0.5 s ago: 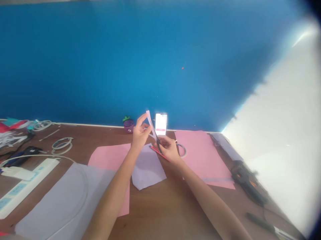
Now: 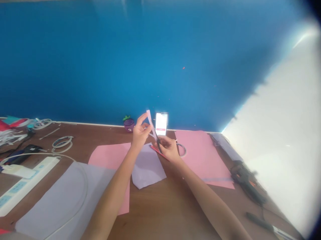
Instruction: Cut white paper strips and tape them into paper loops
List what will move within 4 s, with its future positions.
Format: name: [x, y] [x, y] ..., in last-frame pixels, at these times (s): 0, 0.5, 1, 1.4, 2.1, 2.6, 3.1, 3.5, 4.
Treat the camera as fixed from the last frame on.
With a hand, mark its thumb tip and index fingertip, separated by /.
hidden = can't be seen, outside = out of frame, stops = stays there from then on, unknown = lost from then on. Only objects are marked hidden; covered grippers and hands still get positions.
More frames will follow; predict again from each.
left hand: [153, 126]/[148, 114] [154, 126]/[149, 114] [153, 126]/[148, 114] [153, 126]/[148, 114] [154, 126]/[149, 115] [156, 128]/[151, 116] stops

